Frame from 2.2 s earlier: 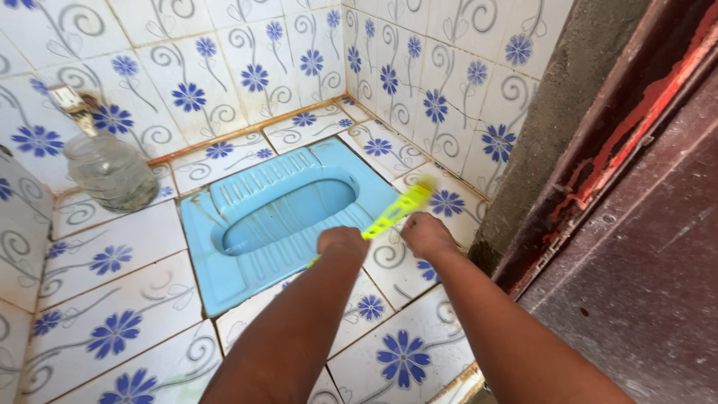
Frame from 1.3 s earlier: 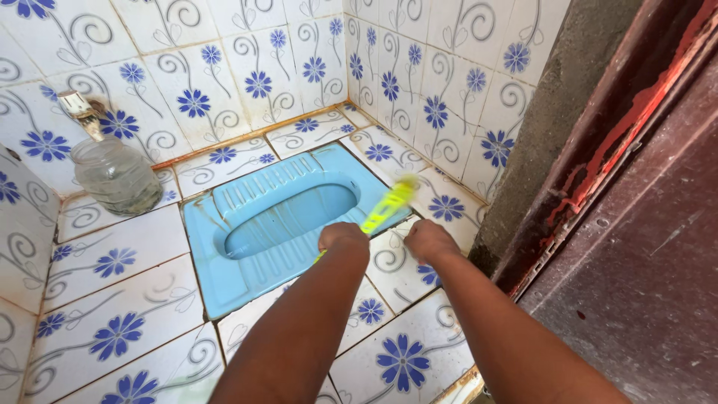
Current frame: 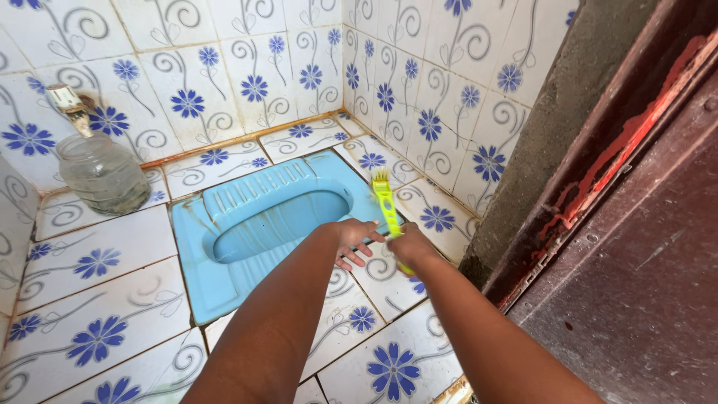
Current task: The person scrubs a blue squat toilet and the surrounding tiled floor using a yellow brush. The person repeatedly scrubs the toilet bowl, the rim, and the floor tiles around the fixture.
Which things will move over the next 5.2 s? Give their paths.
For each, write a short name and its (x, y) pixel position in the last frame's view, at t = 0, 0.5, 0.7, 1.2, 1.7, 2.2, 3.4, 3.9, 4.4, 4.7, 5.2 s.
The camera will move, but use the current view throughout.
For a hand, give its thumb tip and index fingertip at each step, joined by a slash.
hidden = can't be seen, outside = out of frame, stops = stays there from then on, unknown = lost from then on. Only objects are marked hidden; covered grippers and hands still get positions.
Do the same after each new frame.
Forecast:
yellow toilet brush: (393, 224) (405, 223) (423, 212) (408, 222) (407, 216) (432, 220) (419, 218) (428, 204) (418, 219) (436, 216) (408, 217)
left hand: (375, 223)/(380, 240) (329, 254)/(313, 247) (345, 246)/(329, 239) (355, 241)/(350, 229) (350, 241)/(349, 225) (341, 242)/(341, 229) (343, 249)/(339, 246) stops
right hand: (391, 244)/(401, 231) (427, 248)/(423, 233) (433, 235)/(434, 231) (425, 245)/(423, 234) (430, 237)/(431, 233) (436, 242)/(437, 238) (449, 236)/(439, 237) (441, 221)/(441, 214) (433, 235)/(435, 230) (440, 231)/(446, 230) (424, 241)/(426, 232)

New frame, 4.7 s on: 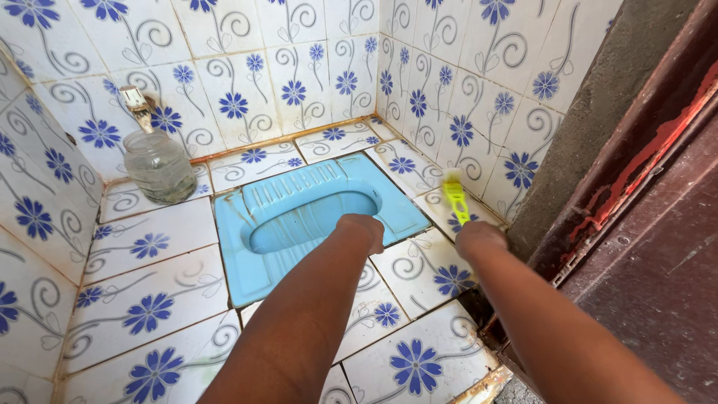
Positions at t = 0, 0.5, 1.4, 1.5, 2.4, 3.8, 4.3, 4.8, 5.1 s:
yellow toilet brush: (463, 221) (435, 221) (426, 231) (433, 230) (431, 206) (441, 206) (430, 223) (428, 240) (408, 222)
left hand: (374, 249)/(366, 246) (371, 249)/(364, 244) (357, 247)/(354, 243) (355, 254)/(354, 249) (399, 251)/(399, 243) (354, 236)/(353, 230) (349, 236)/(348, 231) (332, 248)/(328, 245) (337, 245)/(334, 240)
right hand: (466, 236)/(473, 235) (450, 244)/(452, 236) (454, 267)/(469, 251) (458, 265)/(472, 253) (451, 219)/(453, 217) (442, 249)/(452, 233) (444, 264)/(448, 242) (436, 291)/(438, 272) (429, 264)/(429, 252)

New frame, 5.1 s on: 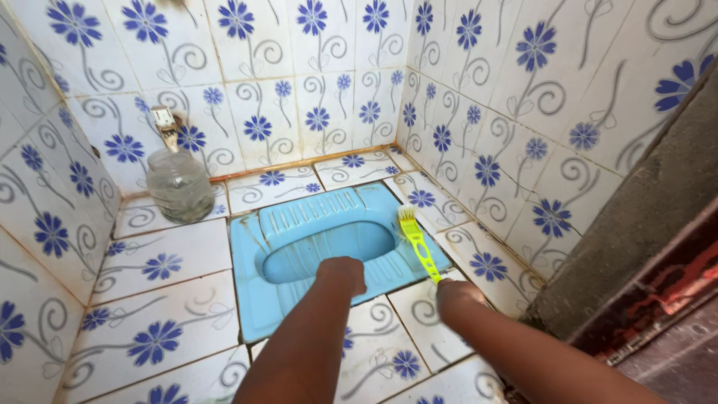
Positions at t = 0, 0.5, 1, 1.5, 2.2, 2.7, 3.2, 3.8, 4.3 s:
yellow toilet brush: (429, 263) (438, 281) (438, 255) (435, 235) (407, 215) (288, 233) (385, 210) (297, 238) (363, 220)
left hand: (356, 285)/(352, 278) (354, 289)/(347, 285) (365, 294)/(358, 287) (353, 285)/(351, 283) (309, 250)/(310, 249) (285, 244)/(282, 244) (286, 249)/(282, 251) (284, 246)/(277, 248) (286, 251)/(282, 253)
right hand: (450, 309)/(449, 296) (451, 340)/(449, 320) (466, 305)/(460, 280) (450, 261)/(457, 250) (420, 236)/(422, 234) (325, 259)/(319, 247) (400, 234)/(402, 231) (323, 262)/(325, 259) (384, 243)/(384, 240)

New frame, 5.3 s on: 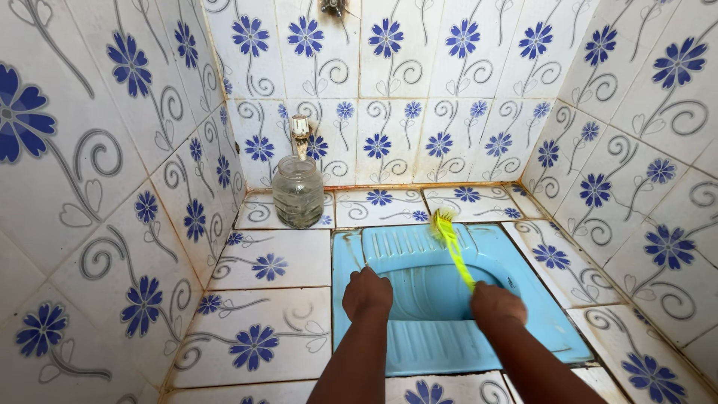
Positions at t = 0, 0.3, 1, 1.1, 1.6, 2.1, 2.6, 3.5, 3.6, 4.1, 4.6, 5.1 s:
yellow toilet brush: (462, 267) (397, 279) (464, 265) (453, 272) (439, 270) (507, 273) (533, 282) (591, 335) (589, 348) (616, 373) outside outside
left hand: (379, 283)/(372, 283) (383, 281)/(375, 280) (391, 278)/(388, 284) (384, 272)/(384, 278) (395, 258)/(393, 264) (413, 270)/(411, 280) (424, 284)/(417, 291) (445, 308)/(433, 315) (464, 314)/(451, 318) (587, 369)/(558, 388) outside outside
right hand: (475, 295)/(480, 295) (417, 318)/(424, 305) (477, 293)/(483, 295) (461, 294)/(470, 294) (455, 301)/(463, 295) (527, 309)/(527, 305) (553, 322)/(557, 313) (611, 390)/(615, 387) outside/(615, 397) outside outside outside

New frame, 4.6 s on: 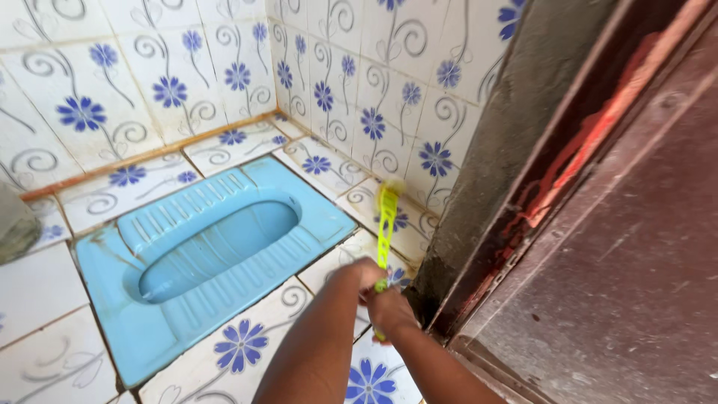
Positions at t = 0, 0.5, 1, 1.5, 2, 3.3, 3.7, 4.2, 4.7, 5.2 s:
yellow toilet brush: (384, 247) (360, 265) (342, 317) (344, 299) (302, 333) (308, 315) (257, 390) outside outside outside
left hand: (388, 273)/(382, 284) (358, 277)/(356, 289) (339, 348)/(329, 345) (320, 366)/(313, 377) (336, 373)/(330, 373) outside outside outside outside outside
right hand: (362, 286)/(380, 300) (369, 313)/(381, 327) (372, 302)/(385, 310) (327, 355)/(338, 362) (307, 354)/(307, 372) (345, 345)/(350, 336) outside outside outside outside

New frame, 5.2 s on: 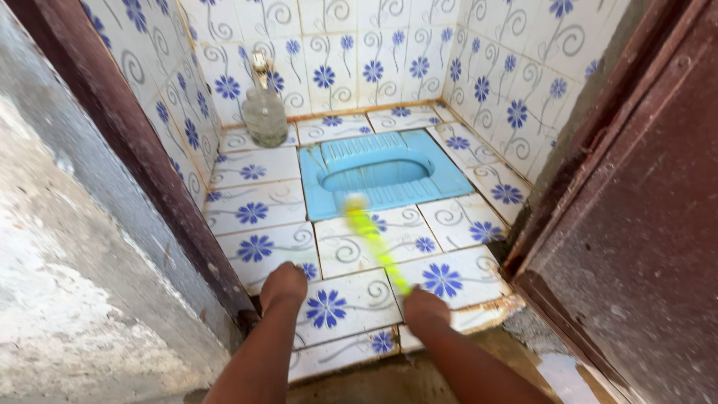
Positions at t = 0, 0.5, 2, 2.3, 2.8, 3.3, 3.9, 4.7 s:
yellow toilet brush: (388, 260) (323, 256) (422, 228) (417, 229) (412, 214) (399, 210) (318, 219) (338, 252)
left hand: (298, 264)/(294, 272) (315, 261)/(318, 283) (342, 223)/(347, 234) (343, 208)/(350, 219) (361, 213)/(366, 224) (354, 227)/(358, 238) (300, 235)/(305, 248) (294, 297)/(296, 307)
right hand: (413, 299)/(419, 293) (349, 296)/(353, 282) (439, 265)/(443, 264) (432, 278)/(438, 274) (427, 253)/(430, 250) (407, 247)/(412, 252) (304, 243)/(311, 255) (356, 276)/(366, 289)

